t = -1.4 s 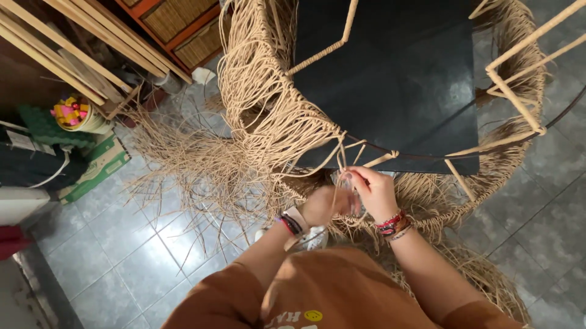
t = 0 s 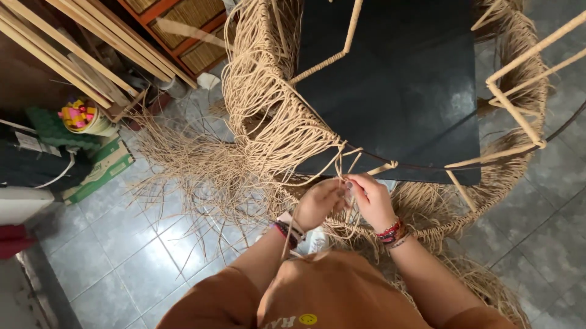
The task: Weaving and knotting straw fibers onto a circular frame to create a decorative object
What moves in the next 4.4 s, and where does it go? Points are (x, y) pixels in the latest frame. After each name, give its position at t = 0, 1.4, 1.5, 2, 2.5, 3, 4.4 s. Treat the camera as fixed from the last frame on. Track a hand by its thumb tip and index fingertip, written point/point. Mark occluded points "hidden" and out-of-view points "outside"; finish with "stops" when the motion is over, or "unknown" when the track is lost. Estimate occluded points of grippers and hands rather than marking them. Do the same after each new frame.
tan straw strand: (342, 180) (344, 169) (347, 162) (350, 145) (353, 149) (341, 172) (341, 172)
left hand: (342, 195)/(354, 190) (335, 164)/(339, 162) (345, 145)/(342, 146) (347, 106)/(346, 107) (340, 98)/(345, 102) (337, 181)/(340, 197) outside
right hand: (351, 181)/(346, 178) (355, 185)/(347, 178) (360, 187)/(354, 180) (358, 198)/(348, 201) (357, 203)/(347, 206) (367, 173)/(371, 166) outside

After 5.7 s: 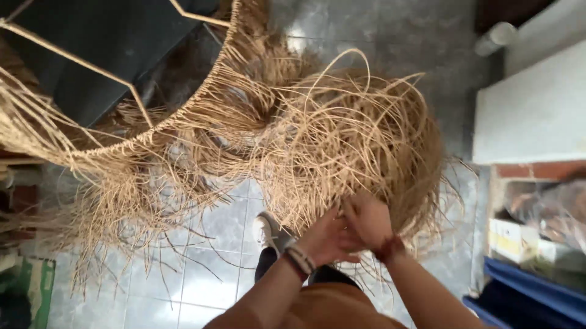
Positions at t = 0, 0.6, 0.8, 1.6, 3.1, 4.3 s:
tan straw strand: (346, 203) (421, 261) (423, 203) (425, 276) (398, 272) (368, 277)
left hand: (338, 205)/(365, 225) (415, 280)/(411, 296) (391, 281)/(390, 295) (418, 270)/(418, 279) (393, 268)/(400, 278) (353, 279)/(372, 271)
right hand: (342, 202)/(350, 215) (422, 219)/(396, 233) (428, 212)/(400, 207) (429, 280)/(393, 275) (413, 309)/(390, 282) (378, 279)/(364, 296)

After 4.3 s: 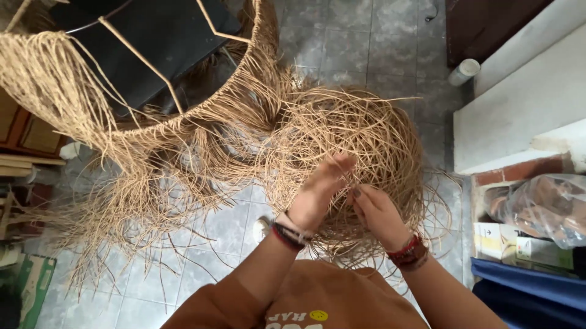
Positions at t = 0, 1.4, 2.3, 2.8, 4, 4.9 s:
tan straw strand: (351, 183) (224, 221) (140, 262) (99, 281) (97, 129) (93, 96)
left hand: (339, 176)/(353, 173) (207, 212)/(226, 200) (121, 272)/(131, 254) (101, 292)/(97, 260) (86, 168)/(80, 176) (89, 118)/(82, 119)
right hand: (359, 190)/(349, 205) (250, 228)/(259, 248) (167, 266)/(163, 258) (98, 277)/(102, 272) (113, 104)/(119, 101) (103, 71)/(109, 74)

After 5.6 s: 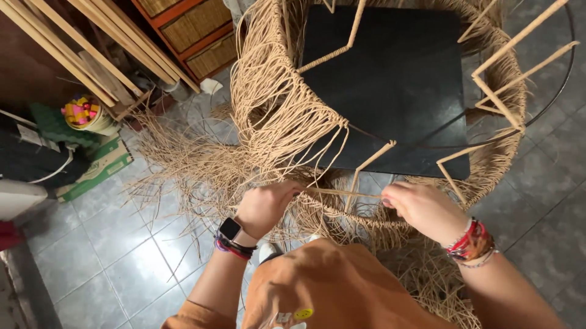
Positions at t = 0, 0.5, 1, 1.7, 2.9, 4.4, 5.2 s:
tan straw strand: (341, 193) (377, 207) (361, 135) (374, 158) (359, 172) (355, 166) (354, 166)
left hand: (296, 193)/(301, 187) (316, 211)/(316, 188) (354, 164)/(358, 128) (364, 169)/(373, 171) (346, 197)/(355, 199) (347, 239)/(344, 247) (353, 210)/(359, 216)
right hand: (394, 200)/(379, 191) (406, 203)/(394, 198) (371, 127)/(371, 131) (372, 179)/(370, 172) (364, 165)/(361, 166) (361, 167)/(353, 156) (359, 168)/(351, 158)

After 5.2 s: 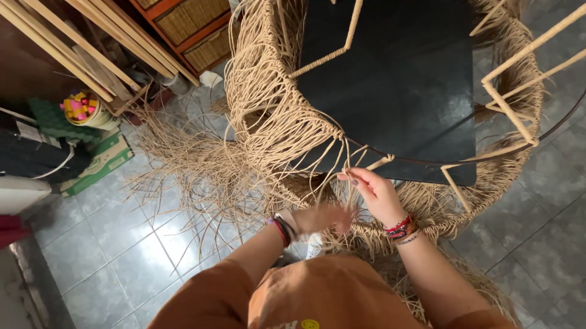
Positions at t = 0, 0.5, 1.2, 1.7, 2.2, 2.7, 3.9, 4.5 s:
tan straw strand: (348, 178) (350, 175) (345, 166) (341, 166) (343, 161) (360, 135) (341, 155) (341, 155)
left hand: (347, 224)/(353, 230) (338, 227)/(345, 227) (336, 231)/(323, 237) (331, 221)/(329, 229) (338, 169)/(344, 158) (356, 111)/(356, 114) (337, 188)/(346, 192) (261, 200)/(248, 183)
right hand: (353, 182)/(345, 170) (353, 179)/(342, 167) (352, 176)/(341, 166) (350, 176)/(342, 166) (347, 177)/(339, 170) (361, 177)/(354, 177) (362, 167)/(363, 164) (361, 206)/(361, 189)

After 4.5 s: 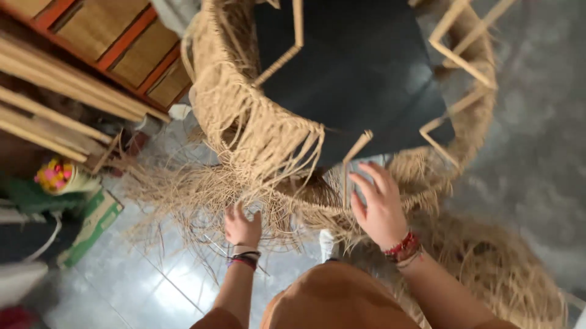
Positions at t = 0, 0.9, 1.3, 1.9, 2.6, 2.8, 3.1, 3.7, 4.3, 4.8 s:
left hand: (260, 214)/(243, 202) outside outside outside outside outside outside outside outside outside
right hand: (354, 192)/(350, 175) outside outside outside outside outside outside outside outside outside

